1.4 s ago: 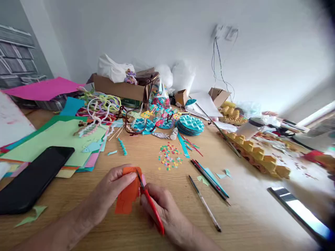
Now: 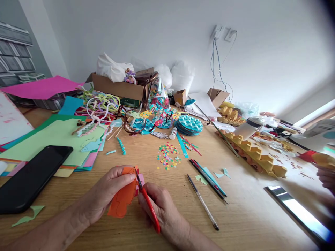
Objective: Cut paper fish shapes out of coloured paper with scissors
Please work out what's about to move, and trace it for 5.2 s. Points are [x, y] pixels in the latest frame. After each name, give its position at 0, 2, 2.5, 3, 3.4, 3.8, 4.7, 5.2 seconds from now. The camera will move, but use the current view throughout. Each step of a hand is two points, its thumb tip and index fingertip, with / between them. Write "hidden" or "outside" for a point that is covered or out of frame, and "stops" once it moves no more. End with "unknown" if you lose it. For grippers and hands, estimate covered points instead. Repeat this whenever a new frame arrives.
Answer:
red-handled scissors: [147, 197] [234, 164] [176, 166] [161, 154] [155, 161] [150, 166] [136, 192] [155, 171]
orange paper with fish drawing: [124, 192] hidden [126, 186] [132, 166] [123, 167] [120, 166] [107, 160] [124, 172]
small orange paper scrap: hidden [223, 168] [224, 176] stops
right hand: [136, 193]/[142, 206] [232, 170]/[234, 170] [166, 172]/[169, 168] [146, 163]/[154, 159] [139, 165]/[148, 164] [134, 171]/[144, 169] [128, 186]/[135, 198] [139, 178]/[147, 172]

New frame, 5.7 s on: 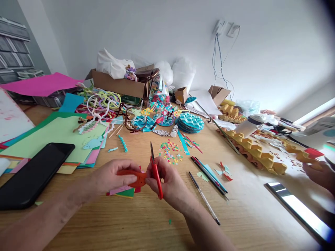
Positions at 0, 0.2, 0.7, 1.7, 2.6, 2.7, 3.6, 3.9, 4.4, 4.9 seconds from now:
red-handled scissors: [156, 171] [153, 173] [149, 182] [148, 183] [147, 182] [147, 182] [146, 181] [156, 170] [161, 165] [168, 160]
orange paper with fish drawing: [132, 178] [132, 181] [126, 166] [123, 170] [123, 170] [123, 170] [121, 168] [123, 171] [134, 177] [137, 163]
left hand: [138, 176]/[142, 173] [138, 188]/[139, 188] [135, 161]/[136, 166] [135, 160]/[136, 162] [136, 161]/[135, 164] [136, 160]/[135, 163] [133, 160]/[134, 163] [136, 166]/[136, 169] [141, 176]/[139, 173] [139, 164]/[141, 169]
right hand: [146, 182]/[150, 175] [141, 184]/[146, 177] [140, 179]/[146, 187] [139, 178]/[146, 188] [138, 178]/[145, 188] [138, 178]/[145, 188] [138, 178]/[148, 187] [145, 169]/[151, 175] [147, 173]/[153, 168] [155, 164]/[160, 161]

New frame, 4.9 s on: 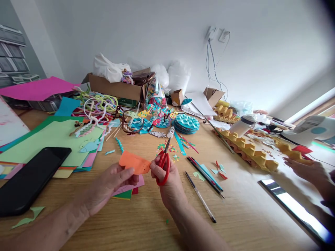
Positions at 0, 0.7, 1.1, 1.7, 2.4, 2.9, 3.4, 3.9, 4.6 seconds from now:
red-handled scissors: [164, 160] [139, 188] stops
orange paper with fish drawing: [134, 164] [106, 155] [109, 159] [111, 158] [111, 159] [110, 158] [110, 158] [110, 157] [111, 155]
left hand: [136, 165]/[138, 170] [124, 154]/[122, 160] [126, 158]/[126, 160] [127, 158]/[127, 161] stops
right hand: [151, 165]/[156, 162] [131, 185]/[135, 192] [132, 184]/[136, 193] [130, 183]/[134, 194] [130, 183]/[136, 194] [131, 184]/[136, 194] [130, 183]/[137, 194] stops

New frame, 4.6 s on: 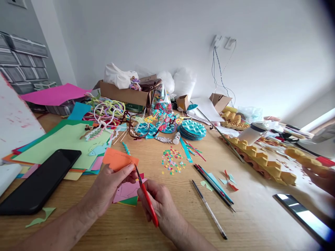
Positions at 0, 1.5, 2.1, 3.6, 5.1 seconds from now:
left hand: [136, 164]/[134, 169] [136, 167]/[136, 172] [136, 168]/[136, 172] [134, 166]/[134, 172] [135, 167]/[131, 176]

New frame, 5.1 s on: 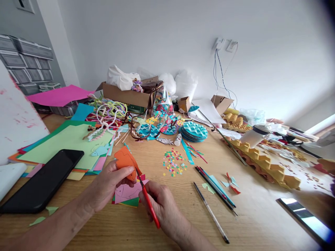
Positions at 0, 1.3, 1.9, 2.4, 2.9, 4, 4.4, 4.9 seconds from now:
orange paper with fish drawing: [126, 163] [126, 164] [127, 167] [130, 168] [130, 169] [129, 169] [129, 168] [128, 166]
right hand: [135, 191]/[145, 205] [135, 192]/[145, 206] [139, 189]/[142, 208] [142, 188]/[138, 205] [142, 188]/[138, 207] [141, 187]/[135, 203] [138, 188]/[143, 205] [139, 189]/[143, 206]

